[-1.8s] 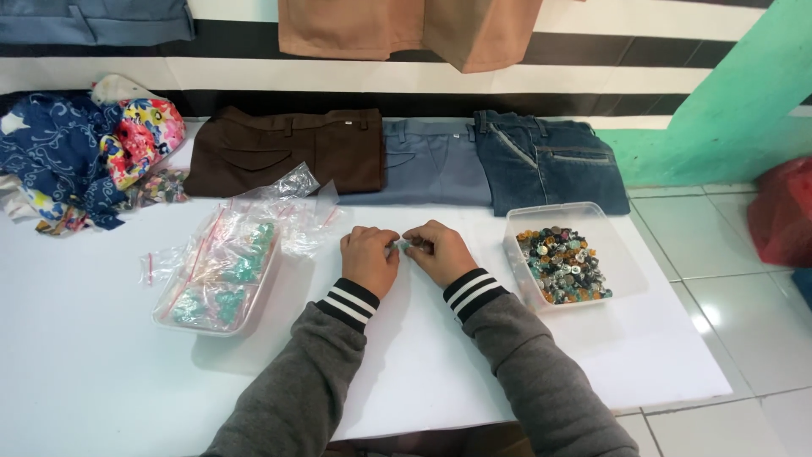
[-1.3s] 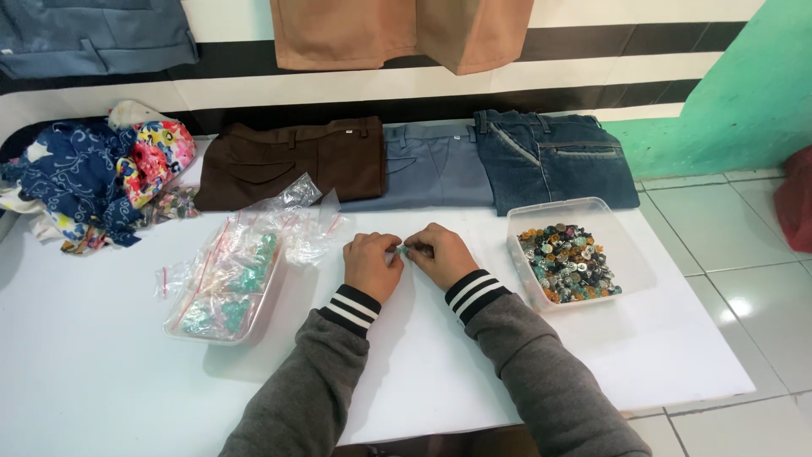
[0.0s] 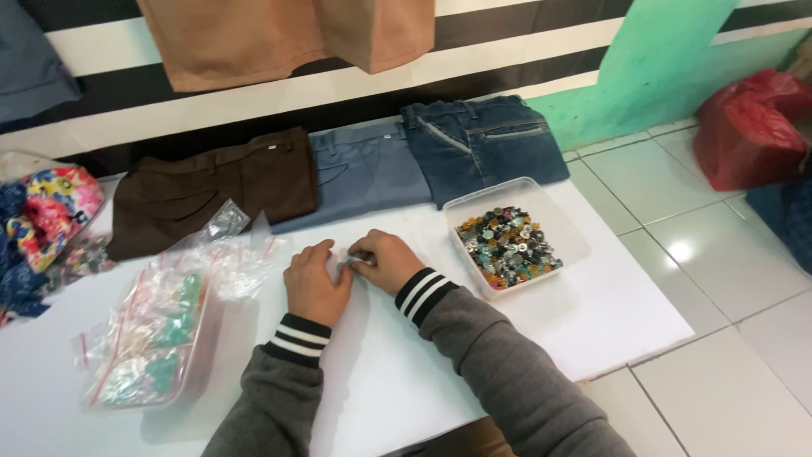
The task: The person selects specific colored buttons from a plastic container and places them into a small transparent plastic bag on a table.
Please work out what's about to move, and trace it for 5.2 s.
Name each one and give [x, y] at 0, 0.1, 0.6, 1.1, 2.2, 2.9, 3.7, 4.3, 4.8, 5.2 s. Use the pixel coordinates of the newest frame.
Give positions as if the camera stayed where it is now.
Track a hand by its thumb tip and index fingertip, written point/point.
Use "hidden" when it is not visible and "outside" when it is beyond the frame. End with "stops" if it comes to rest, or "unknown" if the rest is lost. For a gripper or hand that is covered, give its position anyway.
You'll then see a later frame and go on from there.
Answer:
teal button: hidden hidden hidden hidden hidden hidden hidden [452, 225] [397, 247] [373, 259]
teal button: hidden hidden hidden hidden hidden hidden hidden hidden [401, 239] [376, 255]
left hand: [345, 269]/[332, 246] [345, 270]/[330, 244] [347, 266]/[333, 238] [419, 250]/[428, 235] [471, 224]/[478, 214] [476, 216]/[473, 202] [467, 220]/[466, 212] [450, 229]/[447, 220] [393, 256]/[389, 248] [343, 279]/[341, 274]
right hand: [352, 266]/[350, 253] [353, 265]/[350, 253] [363, 265]/[355, 243] [481, 237]/[478, 233] [487, 222]/[482, 222] [467, 203]/[467, 213] [482, 241]/[477, 236] [476, 233]/[479, 227] [403, 251]/[404, 239] [358, 281]/[362, 274]

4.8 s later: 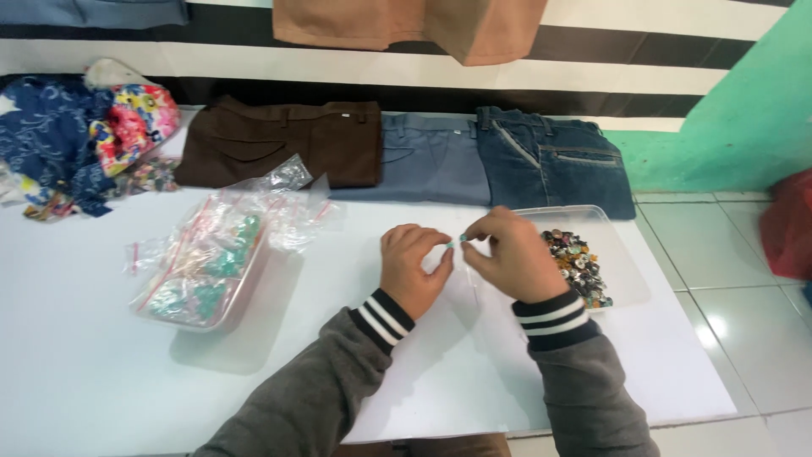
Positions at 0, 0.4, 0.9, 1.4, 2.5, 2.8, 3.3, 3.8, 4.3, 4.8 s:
teal button: [450, 244] [420, 249] [389, 255] stops
teal button: [463, 237] [432, 246] [397, 256] stops
left hand: [450, 251]/[449, 243] [390, 261]/[388, 255] stops
right hand: [463, 249]/[467, 238] [405, 267]/[410, 261] [407, 263]/[408, 256] [409, 267]/[411, 256] [420, 295]/[421, 279] [457, 276]/[452, 270] [557, 252]/[549, 243] [582, 264]/[572, 251] [583, 260]/[572, 253] [552, 254]/[546, 250]

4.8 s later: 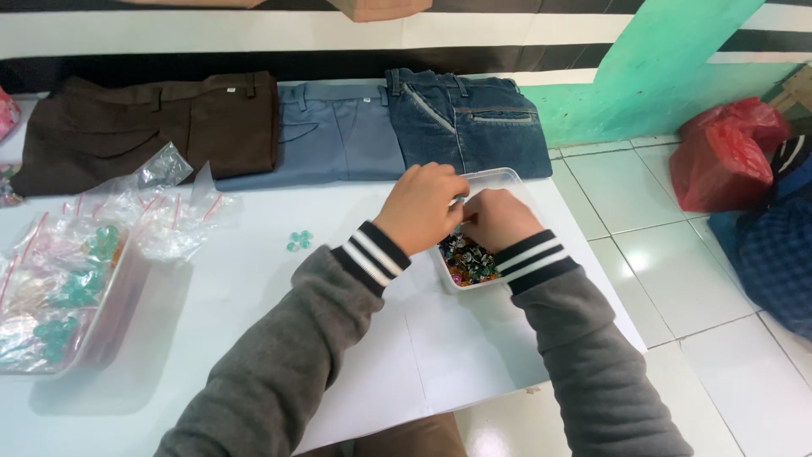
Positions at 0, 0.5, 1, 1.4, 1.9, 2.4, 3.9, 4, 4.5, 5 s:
teal button: hidden [413, 223] [288, 217] [290, 221] [292, 228] stops
teal button: hidden hidden [335, 209] [305, 217] [308, 224] stops
left hand: [457, 205]/[461, 201] [409, 230]/[415, 219] [287, 225]/[291, 214] [283, 229]/[291, 220] [279, 238]/[282, 235] [287, 246]/[288, 245] [462, 242]/[464, 236] [454, 244]/[457, 241] [446, 219]/[455, 215] [456, 219]/[463, 216]
right hand: [468, 222]/[464, 219] [457, 213]/[455, 206] [337, 218]/[327, 203] [310, 222]/[301, 213] [319, 227]/[314, 219] [312, 243]/[311, 241] [513, 223]/[504, 211] [499, 230]/[492, 218] [497, 233]/[490, 226] [486, 223]/[479, 221]

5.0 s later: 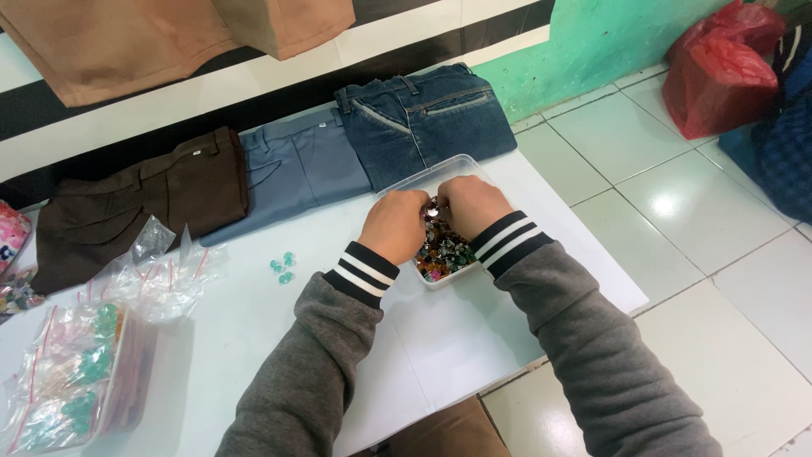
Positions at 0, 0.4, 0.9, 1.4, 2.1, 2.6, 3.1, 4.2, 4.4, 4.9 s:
teal button: hidden hidden hidden hidden [333, 241] [277, 285] [274, 289] stops
teal button: hidden hidden hidden hidden [347, 215] [284, 281] [282, 281] [281, 292] stops
left hand: [416, 214]/[424, 210] [418, 196]/[422, 186] [392, 206]/[393, 198] [381, 214]/[383, 203] [340, 247]/[334, 237] [276, 297]/[275, 289] [276, 296]/[273, 290] [269, 282]/[274, 275] [271, 286]/[276, 279] [261, 277]/[268, 266]
right hand: [450, 211]/[444, 210] [423, 187]/[417, 198] [419, 223]/[413, 221] [424, 212]/[421, 208] [355, 223]/[346, 213] [292, 282]/[285, 277] [294, 282]/[289, 277] [289, 272]/[281, 269] [289, 277]/[281, 273] [293, 267]/[283, 257]

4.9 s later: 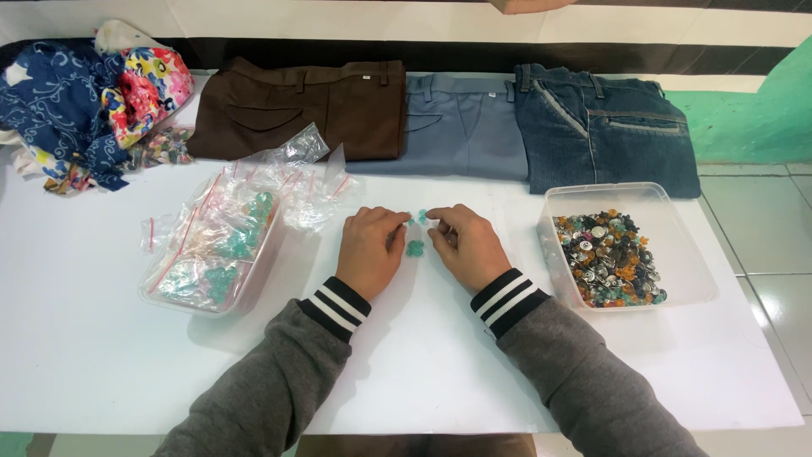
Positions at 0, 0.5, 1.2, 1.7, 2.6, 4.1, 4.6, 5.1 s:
small clear zip bag: hidden hidden hidden hidden [457, 190] [423, 237] stops
left hand: [401, 229]/[408, 221] [407, 229]/[415, 223] [400, 222]/[406, 213] [406, 228]/[410, 222] [444, 242]/[449, 200] [443, 251]/[426, 204] [444, 255]/[433, 210] [443, 250]/[434, 211]
right hand: [435, 233]/[428, 218] [434, 231]/[425, 220] [433, 225]/[428, 211] [423, 230]/[418, 222] [457, 191]/[440, 190] [441, 209]/[428, 227] [431, 232]/[422, 227] [433, 224]/[434, 226]

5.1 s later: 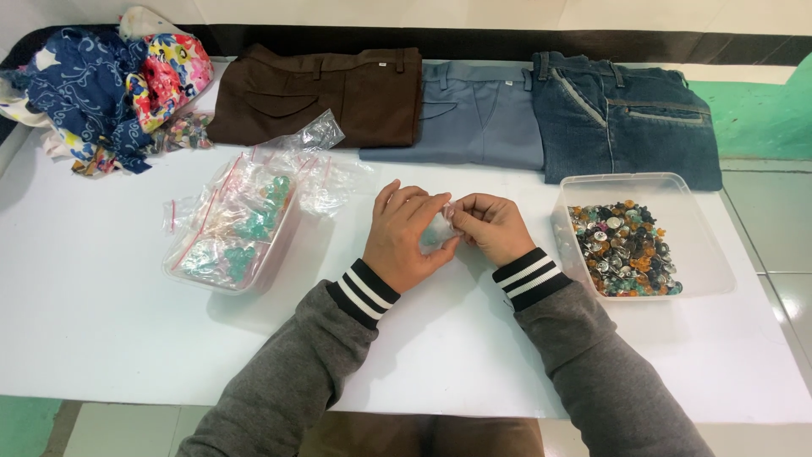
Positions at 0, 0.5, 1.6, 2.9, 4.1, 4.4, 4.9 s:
small clear zip bag: [439, 226] [396, 204] [397, 204] [396, 205] [396, 201] [390, 201] [391, 206]
left hand: [456, 237]/[449, 198] [418, 210]/[397, 176] [415, 211]/[400, 178] [417, 211]/[400, 180] [419, 214]/[399, 182] [410, 206]/[391, 173] [412, 211]/[394, 180]
right hand: [447, 212]/[448, 214] [435, 238]/[429, 225] [429, 238]/[423, 231] [434, 239]/[427, 233] [446, 205]/[437, 196] [439, 226]/[426, 205] [437, 219]/[424, 212]

